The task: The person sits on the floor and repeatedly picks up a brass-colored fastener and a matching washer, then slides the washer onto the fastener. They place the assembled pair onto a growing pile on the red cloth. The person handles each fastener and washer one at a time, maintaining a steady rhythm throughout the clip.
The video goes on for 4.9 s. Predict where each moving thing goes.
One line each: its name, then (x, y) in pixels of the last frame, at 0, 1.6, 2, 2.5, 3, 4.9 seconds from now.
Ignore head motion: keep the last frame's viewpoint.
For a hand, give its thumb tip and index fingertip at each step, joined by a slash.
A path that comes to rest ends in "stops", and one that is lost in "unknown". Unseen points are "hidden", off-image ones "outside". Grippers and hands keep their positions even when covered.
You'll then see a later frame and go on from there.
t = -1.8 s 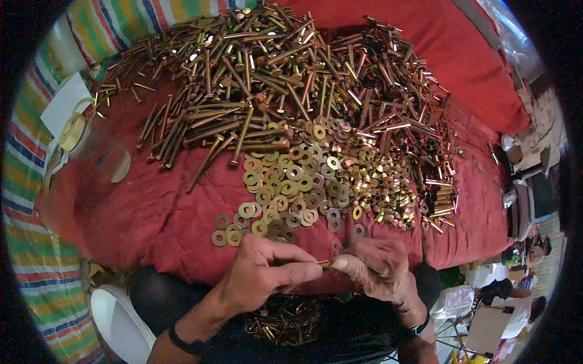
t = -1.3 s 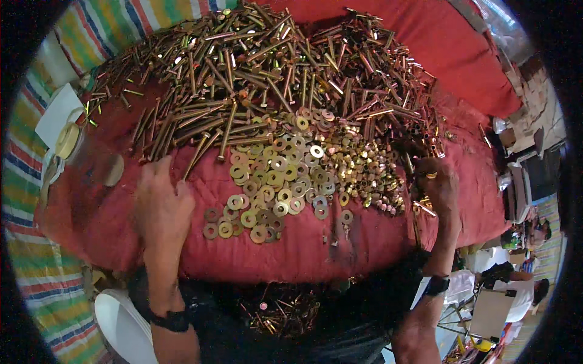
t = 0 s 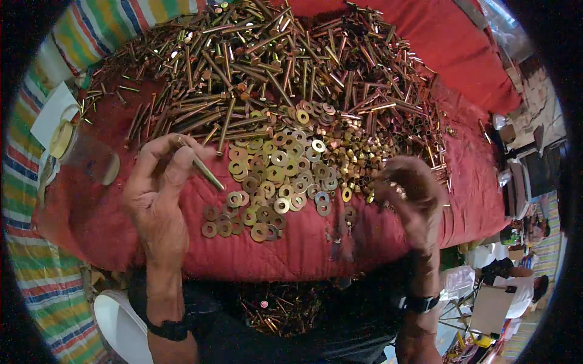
long brass hex bolt: (202, 167) (316, 236) (321, 251) (321, 249) (327, 253) (297, 240)
flat brass washer: hidden (326, 233) (340, 243) (338, 242) (341, 247) hidden
copper-colored metal sleeve: hidden (350, 255) (380, 222) (355, 244) (362, 231) (304, 235)
left hand: (187, 148)/(193, 136) (317, 246)/(318, 238) (326, 252)/(321, 243) (322, 254)/(318, 246) (328, 255)/(324, 248) (293, 240)/(301, 228)
right hand: (386, 188)/(389, 162) (338, 243)/(340, 224) (405, 185)/(379, 193) (378, 182)/(352, 208) (397, 183)/(358, 200) (335, 240)/(340, 225)

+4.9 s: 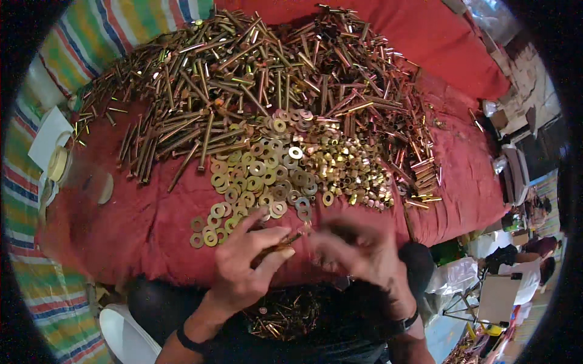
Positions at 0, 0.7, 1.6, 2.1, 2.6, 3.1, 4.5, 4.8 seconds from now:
long brass hex bolt: (279, 246) (290, 242) (292, 259) (294, 260) (294, 259) (296, 256) hidden hidden
long brass hex bolt: hidden hidden hidden hidden hidden hidden (214, 171) (263, 217)
copper-colored metal sleeve: (286, 241) (295, 240) (304, 256) (303, 257) (302, 257) (302, 253) hidden hidden
copper-colored metal sleeve: hidden hidden hidden hidden hidden hidden (312, 215) (338, 207)
small brass nut: hidden (333, 213) (326, 251) (322, 255) (323, 254) (322, 248) hidden hidden
left hand: (276, 247)/(282, 234) (292, 247)/(292, 243) (300, 262)/(297, 254) (298, 262)/(297, 259) (299, 263)/(299, 259) (295, 257)/(297, 256) (189, 169)/(211, 173) (252, 220)/(254, 228)
right hand: (317, 244)/(322, 229) (338, 220)/(332, 209) (329, 243)/(328, 246) (320, 258)/(322, 246) (319, 268)/(325, 247) (315, 255)/(317, 238) (307, 223)/(313, 210) (326, 221)/(328, 209)

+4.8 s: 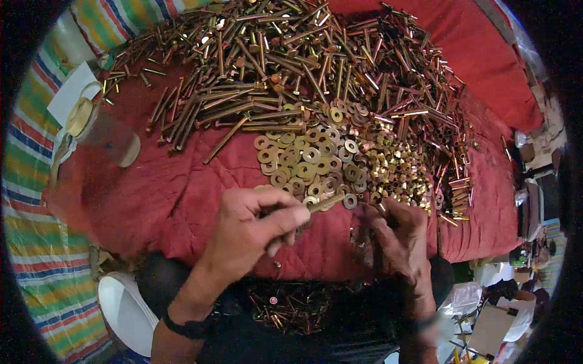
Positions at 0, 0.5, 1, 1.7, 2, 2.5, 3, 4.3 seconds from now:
long brass hex bolt: (314, 207) (334, 230) (327, 235) (334, 238) (337, 239) (327, 234) (334, 246) (336, 253)
flat brass washer: hidden (357, 222) (337, 234) hidden hidden hidden hidden hidden
copper-colored metal sleeve: (382, 209) (375, 234) (370, 232) (359, 237) (353, 238) (338, 231) (340, 246) (346, 253)
left hand: (303, 209)/(301, 218) (329, 244)/(327, 235) (325, 241)/(322, 233) (333, 216)/(353, 236) (350, 242)/(347, 238) (338, 234)/(336, 236) (334, 242)/(331, 255) (345, 260)/(340, 256)
right hand: (367, 221)/(371, 209) (361, 241)/(361, 219) (378, 243)/(371, 218) (327, 294)/(319, 272) (379, 208)/(385, 191) (375, 194)/(375, 178) (365, 258)/(364, 236) (374, 240)/(372, 242)

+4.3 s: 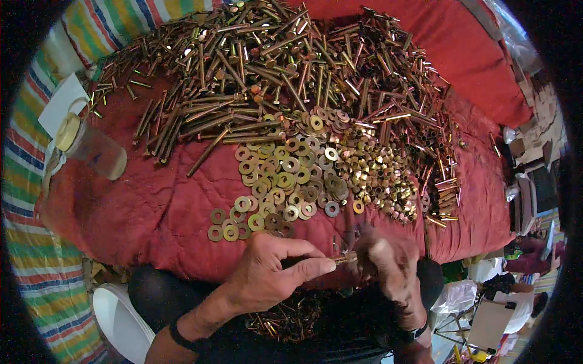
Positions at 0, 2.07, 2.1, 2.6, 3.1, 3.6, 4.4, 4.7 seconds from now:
long brass hex bolt: (208, 152) (208, 152) (208, 152) (200, 164) (256, 218) (299, 233) (313, 234) (312, 234)
flat brass washer: (332, 208) (332, 208) (332, 208) (335, 213) (337, 217) (338, 222) (324, 229) (322, 229)
copper-colored metal sleeve: hidden (452, 199) (452, 199) (344, 214) (364, 213) (364, 235) (376, 208) (365, 212)
left hand: (328, 267)/(324, 263) (206, 169)/(196, 158) (208, 167)/(198, 157) (228, 182)/(229, 172) (281, 215)/(288, 204) (311, 236)/(315, 222) (312, 237)/(314, 230) (307, 235)/(309, 227)
right hand: (357, 247)/(355, 248) (449, 200)/(445, 184) (454, 198)/(447, 180) (328, 220)/(336, 212) (349, 215)/(356, 207) (341, 225)/(345, 222) (413, 193)/(397, 172) (401, 196)/(389, 182)

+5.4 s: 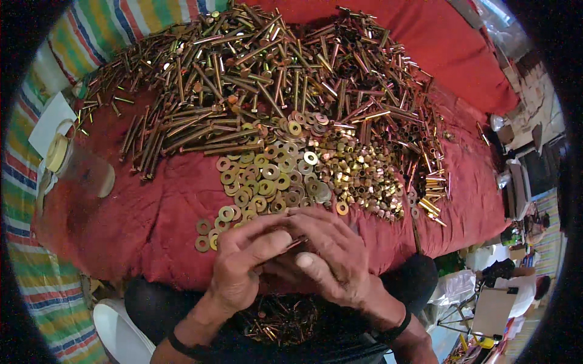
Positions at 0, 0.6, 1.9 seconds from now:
long brass hex bolt: (284, 248) (285, 238) (295, 258)
copper-colored metal sleeve: (293, 244) (292, 235) (303, 256)
left hand: (282, 233)/(294, 215) (288, 239)/(295, 231) (304, 259)/(300, 258)
right hand: (297, 253)/(299, 218) (344, 202)/(349, 192) (325, 262)/(325, 246)

